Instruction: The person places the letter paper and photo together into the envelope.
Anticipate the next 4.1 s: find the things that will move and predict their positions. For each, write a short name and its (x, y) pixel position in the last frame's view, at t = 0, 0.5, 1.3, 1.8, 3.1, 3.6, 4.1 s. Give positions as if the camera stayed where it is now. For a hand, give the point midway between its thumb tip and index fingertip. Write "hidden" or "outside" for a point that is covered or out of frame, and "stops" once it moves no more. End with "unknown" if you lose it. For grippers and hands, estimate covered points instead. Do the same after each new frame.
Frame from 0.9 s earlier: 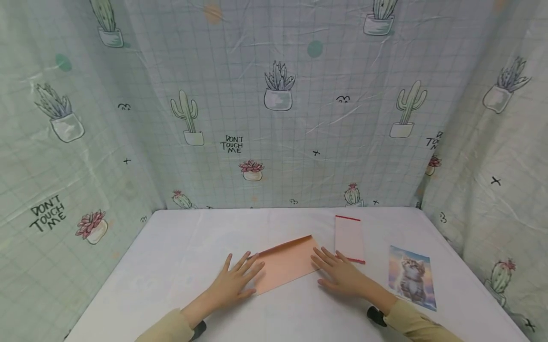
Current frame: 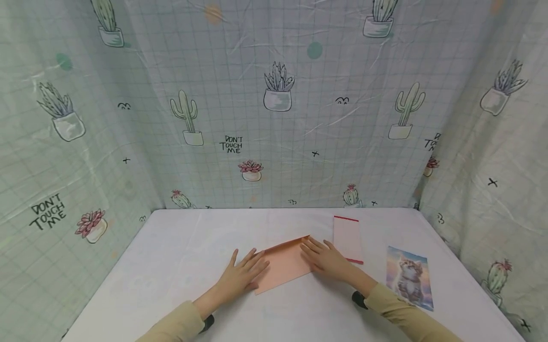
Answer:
right hand: (303, 258) (301, 258) (297, 253) (293, 249) (293, 249) (293, 248) (303, 240)

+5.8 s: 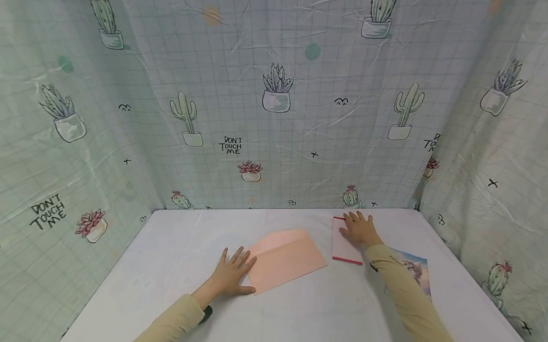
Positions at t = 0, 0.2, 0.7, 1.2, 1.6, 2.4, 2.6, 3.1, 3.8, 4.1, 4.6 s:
red-edged letter paper: (347, 240) (347, 240) (346, 240) (347, 244) (347, 245) (347, 243) (349, 243) (353, 241) (333, 223) (320, 220) (310, 220)
right hand: (341, 223) (340, 225) (340, 226) (343, 229) (345, 230) (350, 219) (353, 217) (362, 214) (353, 205) (341, 206) (331, 205)

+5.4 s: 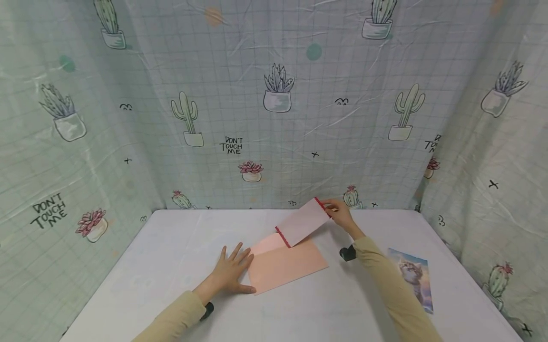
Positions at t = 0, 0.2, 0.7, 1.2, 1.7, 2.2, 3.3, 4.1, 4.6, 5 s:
red-edged letter paper: (303, 222) (301, 222) (297, 225) (297, 229) (288, 234) (283, 238) (280, 244) stops
right hand: (322, 206) (318, 206) (316, 210) (315, 212) (307, 219) (300, 222) (298, 227) (297, 232) (299, 238) (301, 240)

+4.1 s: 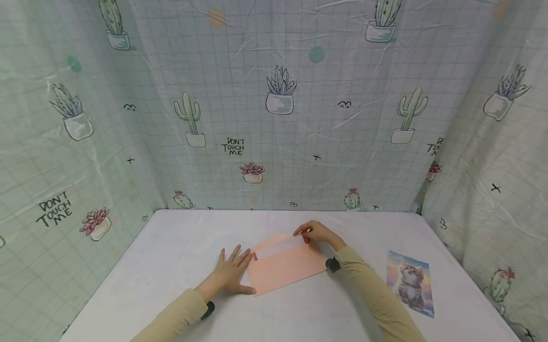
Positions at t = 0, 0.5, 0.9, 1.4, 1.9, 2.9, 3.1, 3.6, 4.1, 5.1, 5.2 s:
red-edged letter paper: (281, 249) (280, 251) (281, 252) (280, 252) (276, 253) (269, 254) (269, 254) (267, 257) hidden hidden hidden
right hand: (298, 236) (299, 242) (301, 244) (298, 246) (286, 251) (274, 258) (274, 258) (275, 261) (275, 261) (308, 260) (314, 261)

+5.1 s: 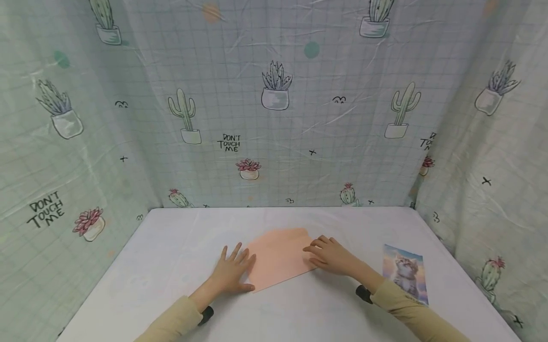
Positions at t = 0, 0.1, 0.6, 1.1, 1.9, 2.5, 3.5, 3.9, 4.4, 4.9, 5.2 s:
kitten photo: (405, 275) (405, 275) (405, 275) (405, 275) (405, 275) (405, 275) (402, 275) (401, 275) (399, 276) (397, 270) (392, 265)
right hand: (305, 256) (312, 257) (342, 256) (370, 256) (397, 253) (398, 257) (400, 262) (397, 259) (396, 252) (396, 242) (394, 237)

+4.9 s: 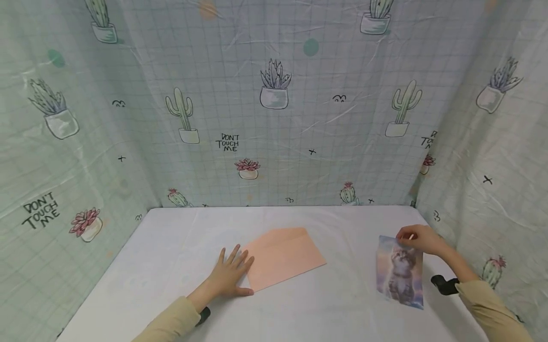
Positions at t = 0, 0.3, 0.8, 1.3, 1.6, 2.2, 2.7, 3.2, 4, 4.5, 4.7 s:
kitten photo: (400, 272) (395, 268) (372, 248) (349, 238) (336, 234) (323, 227) (322, 219) (316, 219) (304, 222) (300, 224) (298, 225)
right hand: (397, 242) (396, 238) (386, 226) (369, 225) (357, 222) (344, 219) (341, 212) (337, 208) (320, 207) (316, 210) (315, 211)

